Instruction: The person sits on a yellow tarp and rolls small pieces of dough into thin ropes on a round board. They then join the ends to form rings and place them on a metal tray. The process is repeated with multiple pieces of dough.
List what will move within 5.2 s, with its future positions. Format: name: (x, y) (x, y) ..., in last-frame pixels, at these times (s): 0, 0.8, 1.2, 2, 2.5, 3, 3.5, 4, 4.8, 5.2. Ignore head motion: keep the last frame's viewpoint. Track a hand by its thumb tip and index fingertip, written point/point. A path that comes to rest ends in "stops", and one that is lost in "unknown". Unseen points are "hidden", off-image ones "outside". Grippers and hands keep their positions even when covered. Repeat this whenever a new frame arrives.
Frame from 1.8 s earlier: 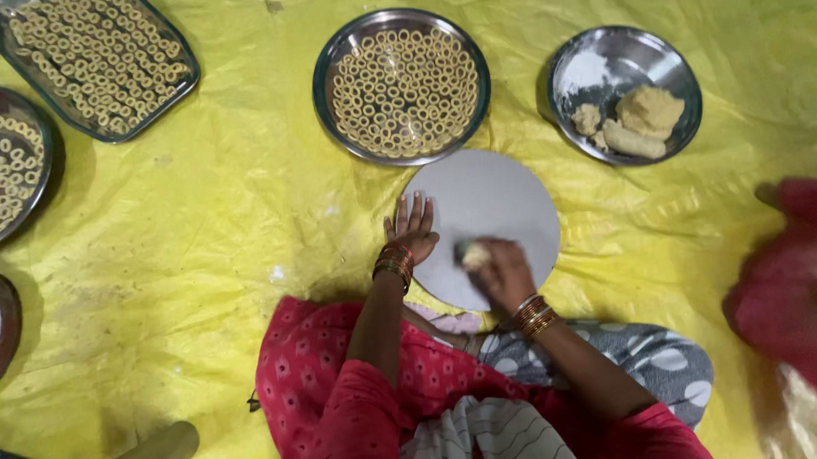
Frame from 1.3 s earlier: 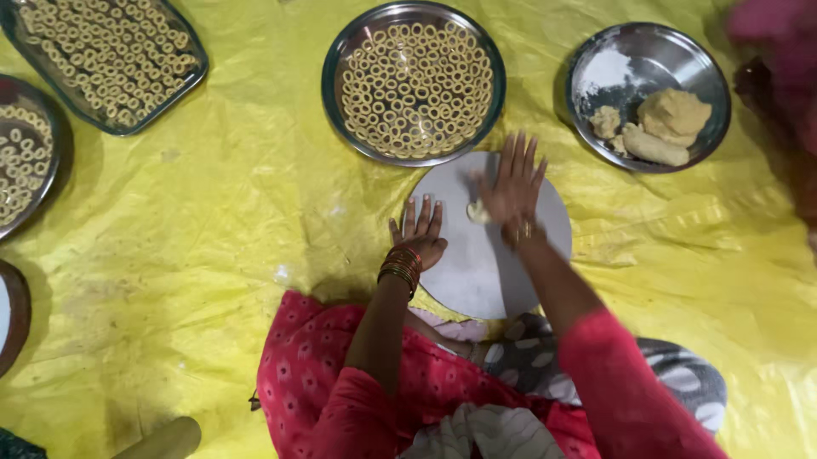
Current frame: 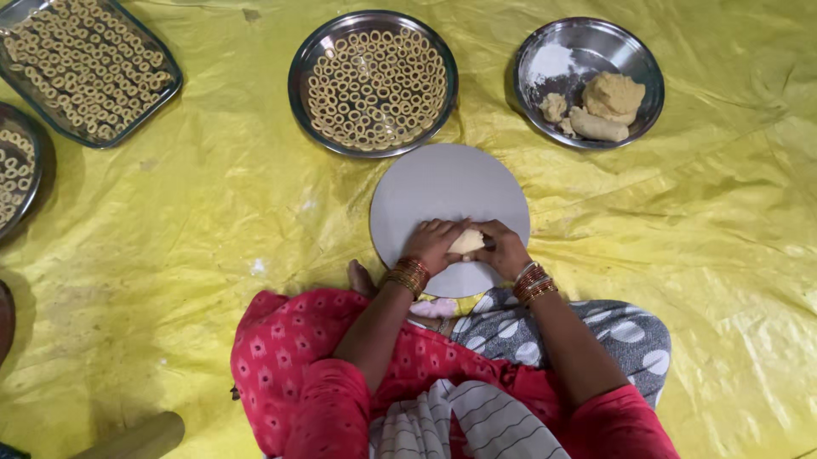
dough piece / thin dough rope: (467, 241) (497, 225) (550, 203) (456, 249) (458, 257) (460, 264) (464, 271) (463, 269) (469, 198) (442, 229)
thick dough log: hidden (463, 254) (472, 164) (456, 162) stops
left hand: (465, 259)/(470, 217) (475, 241)/(475, 251) (487, 181)/(470, 153) (418, 250)/(389, 200) (410, 225)/(393, 199) (408, 219)/(395, 197) (408, 227)/(395, 205) stops
right hand: (466, 257)/(469, 225) (505, 224)/(500, 212) (550, 209)/(561, 188) (483, 204)/(493, 190) (427, 220)/(464, 194) (400, 258)/(435, 222) (414, 267)/(446, 229) (429, 264)/(448, 233) (467, 181)/(524, 165) (429, 240)/(469, 209)

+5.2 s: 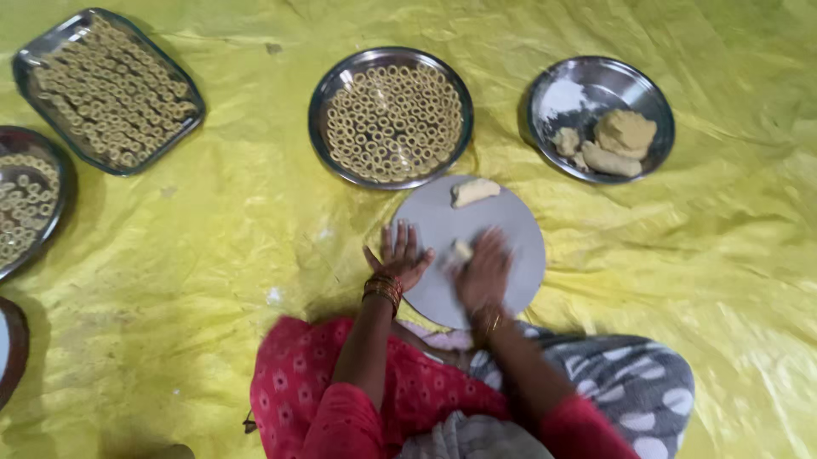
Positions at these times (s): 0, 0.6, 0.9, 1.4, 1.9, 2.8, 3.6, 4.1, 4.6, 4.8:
dough piece / thin dough rope: (463, 252) (477, 240) (478, 262) (512, 228) (500, 225) hidden (427, 282) (462, 252) (461, 253) (460, 242)
short dough stick: hidden hidden hidden (457, 253) (451, 228) (440, 184) stops
left hand: (432, 252)/(411, 226) (456, 256)/(434, 219) (468, 253)/(467, 246) (461, 250)/(462, 245) (460, 190)/(441, 168) (407, 276)/(395, 217) (403, 241)/(397, 216) stops
right hand: (449, 263)/(489, 233) (487, 256)/(487, 238) (471, 271)/(470, 251) (511, 232)/(515, 220) (496, 230)/(500, 219) (448, 223)/(491, 201) (423, 307)/(436, 264) (451, 265)/(470, 225) (481, 237)/(466, 223) (472, 247)/(466, 223)

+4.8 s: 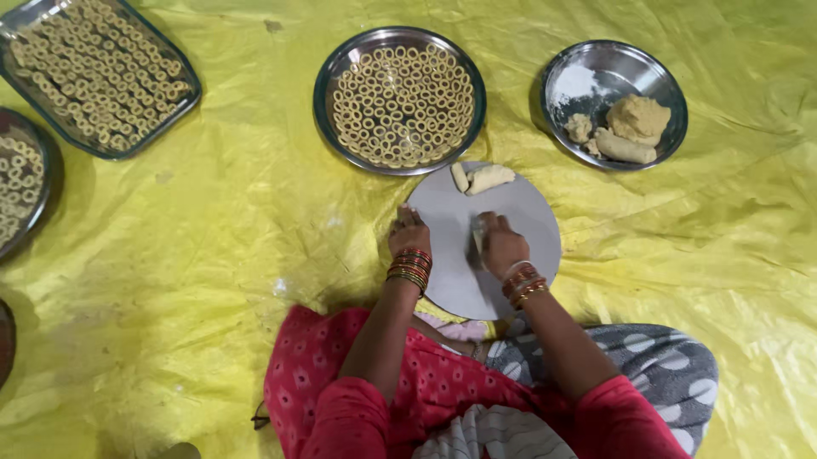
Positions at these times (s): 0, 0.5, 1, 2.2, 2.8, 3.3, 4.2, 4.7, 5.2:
dough piece / thin dough rope: (479, 237) (481, 250) (478, 243) hidden (455, 258) (494, 255) (497, 252) (494, 232) (496, 204)
right hand: (492, 243)/(486, 217) (516, 228)/(516, 205) (484, 241)/(509, 210) (442, 285)/(467, 245) (438, 277)/(467, 238) (440, 274)/(469, 233) (442, 256)/(475, 217) (457, 238)/(491, 206) (468, 213)/(510, 189)

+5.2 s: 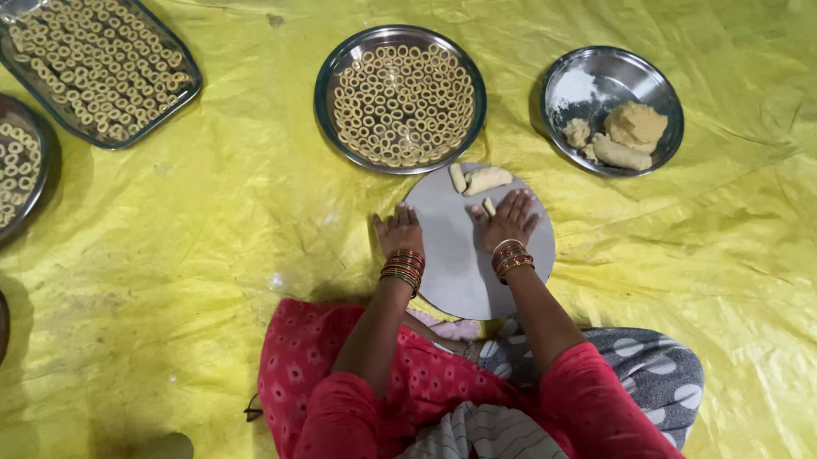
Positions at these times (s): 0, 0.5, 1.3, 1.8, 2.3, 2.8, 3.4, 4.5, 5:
dough piece / thin dough rope: (493, 212) (496, 216) (485, 228) (490, 231) (469, 261) (471, 224) (483, 279) (476, 250) (451, 270)
right hand: (465, 219)/(507, 198) (477, 209)/(524, 195) (461, 246)/(509, 219) (473, 244)/(519, 219) (437, 285)/(466, 255) (436, 234)/(477, 211) (417, 255)/(457, 217) (422, 243)/(460, 211) (468, 298)/(477, 282)

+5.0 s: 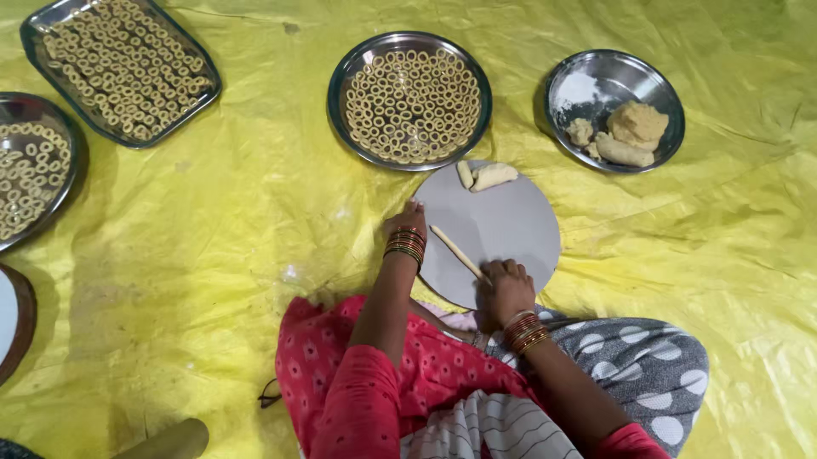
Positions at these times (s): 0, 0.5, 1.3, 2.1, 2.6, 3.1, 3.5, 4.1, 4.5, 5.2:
round grey board: (484, 236) (485, 234) (501, 229) stops
dough piece / thin dough rope: (462, 255) (475, 250) (485, 234) (460, 258) (486, 234) (476, 264) (482, 233) (481, 229) (477, 251) (490, 247)
left hand: (413, 216)/(418, 201) (411, 229)/(415, 211) (544, 229)/(536, 189) (529, 280)/(515, 235) (562, 223)/(544, 178) (541, 295)/(533, 254) (558, 246)/(544, 203) (555, 242)/(544, 200) (544, 286)/(539, 242) (520, 289)/(510, 240)
right hand: (480, 281)/(488, 265) (559, 229)/(561, 219) (578, 202)/(575, 198) (568, 204)/(564, 199) (576, 201)/(573, 196) (596, 203)/(590, 198) (599, 198)/(591, 195) (587, 196)/(592, 196) (579, 197)/(586, 195) (574, 200)/(578, 200)

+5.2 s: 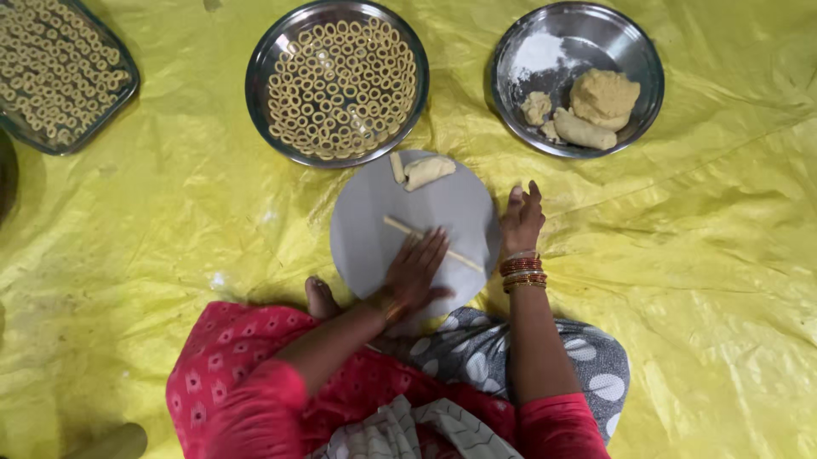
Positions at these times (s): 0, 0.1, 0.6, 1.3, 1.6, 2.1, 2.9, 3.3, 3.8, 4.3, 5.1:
dough piece / thin dough rope: (433, 244) (437, 232) (428, 262) (426, 269) (439, 239) (425, 273) (436, 257) (417, 281) (419, 273) (433, 262) (425, 253)
left hand: (450, 296)/(443, 240) (468, 263)/(457, 211) (443, 321)/(421, 262) (432, 315)/(417, 258) (462, 255)/(440, 205) (422, 277)/(398, 225) (430, 253)/(408, 205) (387, 301)/(399, 253) (407, 301)/(389, 249) (424, 260)/(399, 218) (406, 261)/(376, 216)
right hand: (516, 193)/(531, 188) (516, 192)/(530, 186) (512, 194)/(528, 187) (502, 196)/(520, 188) (505, 195)/(522, 188) (501, 199)/(515, 191) (498, 201)/(511, 193) (492, 203)/(507, 189) (494, 196)/(507, 188) (500, 204)/(517, 192) (505, 194)/(519, 182)

